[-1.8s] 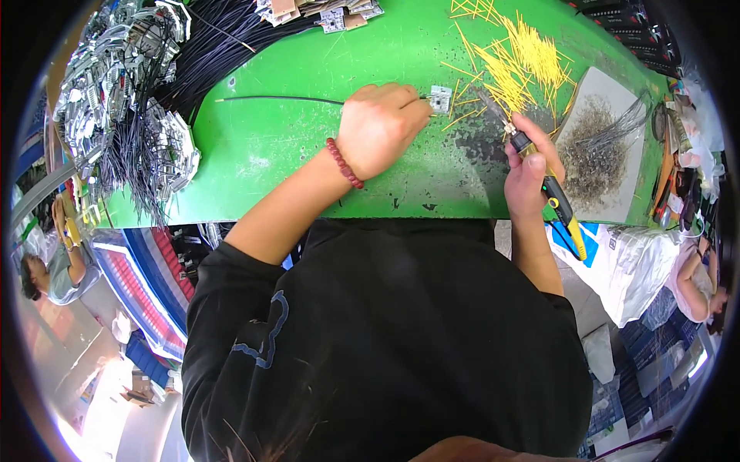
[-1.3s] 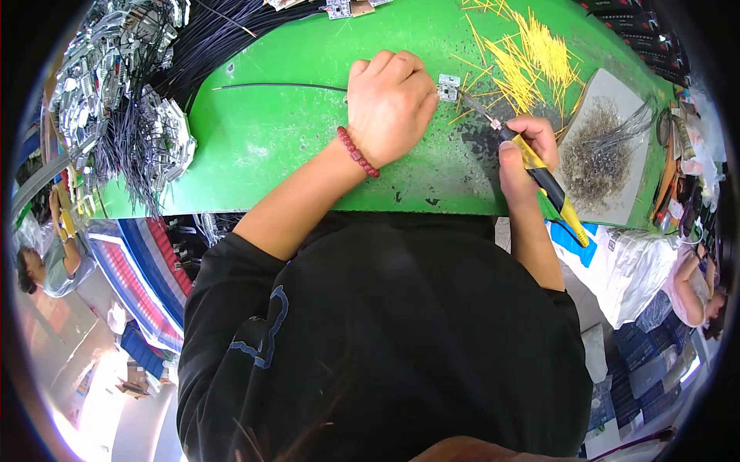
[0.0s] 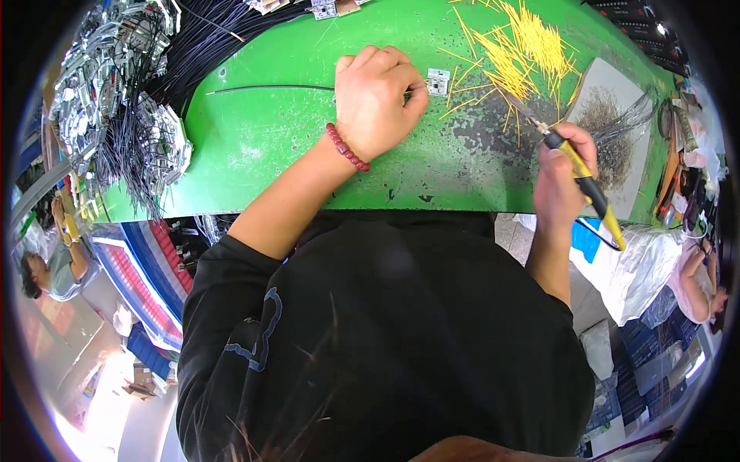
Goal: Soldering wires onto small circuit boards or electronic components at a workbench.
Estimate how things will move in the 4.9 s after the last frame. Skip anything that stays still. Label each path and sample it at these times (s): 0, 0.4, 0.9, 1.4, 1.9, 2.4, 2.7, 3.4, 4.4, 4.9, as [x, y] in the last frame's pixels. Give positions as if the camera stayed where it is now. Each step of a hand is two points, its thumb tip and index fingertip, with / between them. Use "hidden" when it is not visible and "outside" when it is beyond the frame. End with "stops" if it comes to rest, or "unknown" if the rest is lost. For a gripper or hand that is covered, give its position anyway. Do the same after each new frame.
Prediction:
yellow and black soldering iron: [575, 165] [604, 166] [579, 159] [530, 148] [526, 148] [508, 120] [497, 114] [538, 130] [639, 150] [498, 150]
metal bracket module with black wires: hidden hidden hidden hidden hidden hidden hidden [161, 145] [311, 59] [358, 72]
short yellow wire: hidden hidden [429, 80] [428, 93] [427, 95] [418, 98] [412, 101] [405, 101] stops
left hand: [416, 88]/[413, 90] [474, 87]/[468, 83] [425, 88]/[421, 82] [414, 92]/[412, 94] [415, 94]/[411, 95] [416, 95]/[413, 94] [398, 100]/[393, 89] [149, 173]/[152, 176] [347, 33]/outside [385, 27]/outside
right hand: [549, 151]/[557, 126] [596, 153]/[589, 129] [574, 142]/[555, 124] [503, 130]/[511, 118] [494, 133]/[504, 120] [481, 107]/[489, 76] [474, 97]/[475, 74] [514, 107]/[519, 82] [550, 77]/[612, 51] [444, 134]/[452, 126]

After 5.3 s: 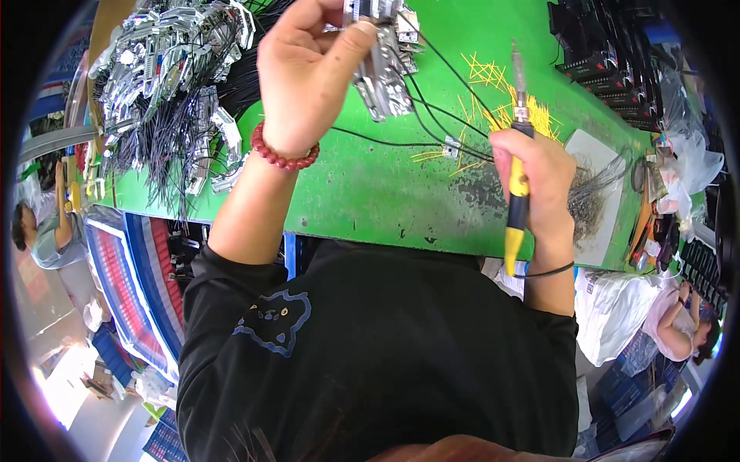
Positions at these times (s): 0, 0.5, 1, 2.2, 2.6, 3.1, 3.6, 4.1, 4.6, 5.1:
yellow and black soldering iron: [520, 167] [505, 159] [484, 179] [510, 181] [506, 185] [505, 188] [500, 185] [552, 214] [588, 260] [591, 261]
metal bracket module with black wires: [379, 58] [301, 103] hidden [272, 135] stops
left hand: [355, 26]/outside [294, 86]/[285, 69] [321, 118]/[319, 92] [444, 161]/[444, 157] [447, 161]/[444, 158] [449, 162]/[445, 161] [449, 171]/[447, 168] [447, 153]/[448, 151] [439, 152]/[442, 151] [434, 151]/[436, 150]
right hand: [499, 154]/[496, 137] [483, 136]/[484, 123] [465, 164]/[462, 151] [468, 165]/[489, 143] [469, 168]/[490, 149] [473, 169]/[489, 151] [468, 167]/[484, 148] [550, 213]/[542, 176] [582, 242]/[585, 237] [585, 242]/[588, 239]

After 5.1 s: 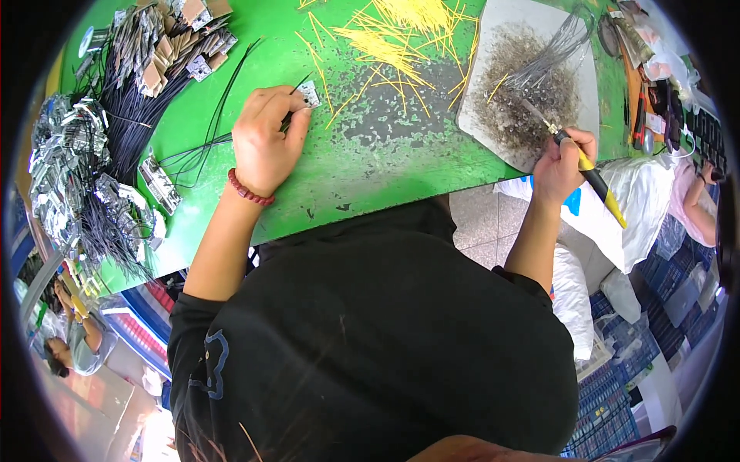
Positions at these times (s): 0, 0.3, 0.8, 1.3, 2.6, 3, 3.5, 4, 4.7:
yellow and black soldering iron: [579, 159] [575, 154] [581, 155] [517, 137] [426, 116] [434, 117] [427, 115] [434, 118] [381, 71]
small circuit board with black lead: [308, 95] [307, 94] [304, 96] [297, 99] [276, 103] stops
right hand: [563, 136]/[566, 131] [565, 134]/[567, 131] [567, 134]/[570, 134] [507, 126]/[507, 120] [391, 105]/[398, 95] [405, 112]/[402, 99] [394, 105]/[398, 94] [401, 109]/[404, 96] [323, 71]/[330, 28]

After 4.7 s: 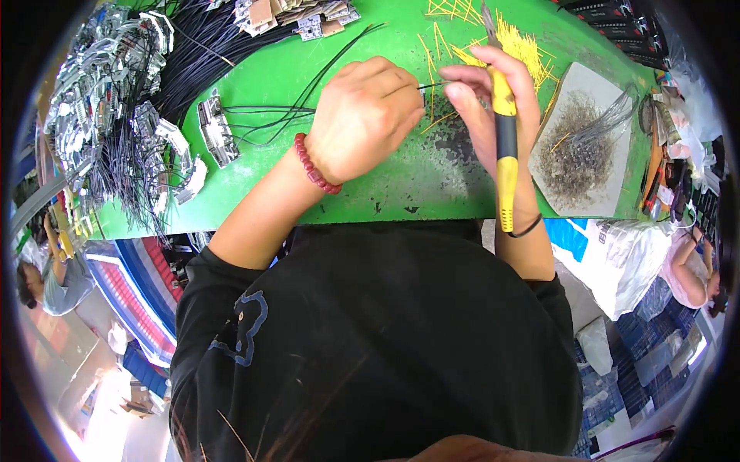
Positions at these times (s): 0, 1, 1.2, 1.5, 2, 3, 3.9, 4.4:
yellow and black soldering iron: [504, 106] [505, 137] [499, 131] [508, 123] [528, 146] [517, 152] [510, 150] [523, 154]
left hand: [415, 107]/[412, 103] [425, 120]/[423, 116] [423, 119]/[422, 116] [424, 119]/[418, 114] [410, 95]/[407, 94] unknown
right hand: [453, 84]/[474, 52] [450, 117]/[478, 86] [443, 118]/[469, 82] [459, 103]/[486, 78] [516, 123]/[501, 91] [488, 131]/[492, 121] [483, 130]/[482, 119] [503, 131]/[511, 113]

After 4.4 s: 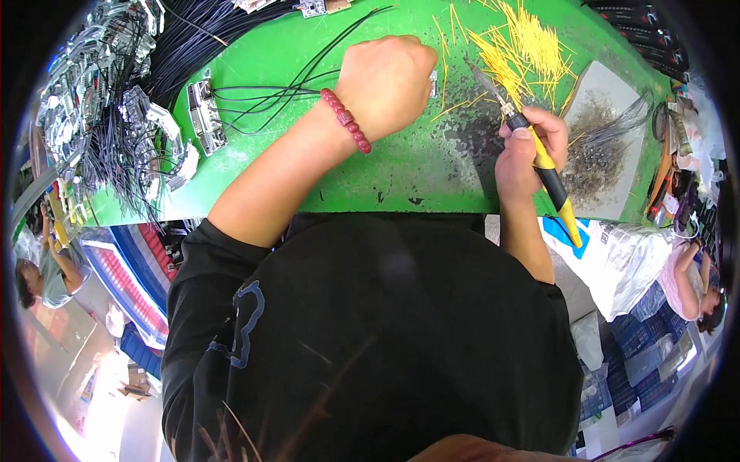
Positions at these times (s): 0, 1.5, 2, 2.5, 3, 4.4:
yellow and black soldering iron: [536, 152] [499, 131] [463, 81] [491, 96] [503, 117] [488, 137]
left hand: [418, 74]/[412, 73] [356, 25]/[344, 26] [372, 75]/[360, 67] [413, 81]/[403, 72] [408, 79]/[398, 73] [406, 72]/[397, 72]
right hand: [517, 127]/[527, 108] [464, 107]/[463, 84] [404, 64]/[422, 24] [432, 74]/[457, 36] [445, 86]/[476, 53] [441, 108]/[458, 79]

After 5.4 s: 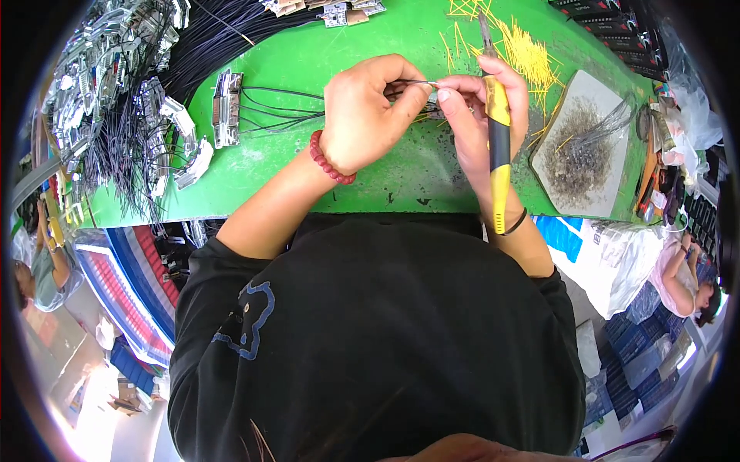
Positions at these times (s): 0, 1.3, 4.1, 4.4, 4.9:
yellow and black soldering iron: [497, 113] [538, 182] [487, 141] [497, 141] [498, 140]
right hand: [443, 92]/[478, 57] [517, 162]/[526, 139] [453, 113]/[462, 86] [463, 111]/[474, 82] [467, 109]/[477, 80]

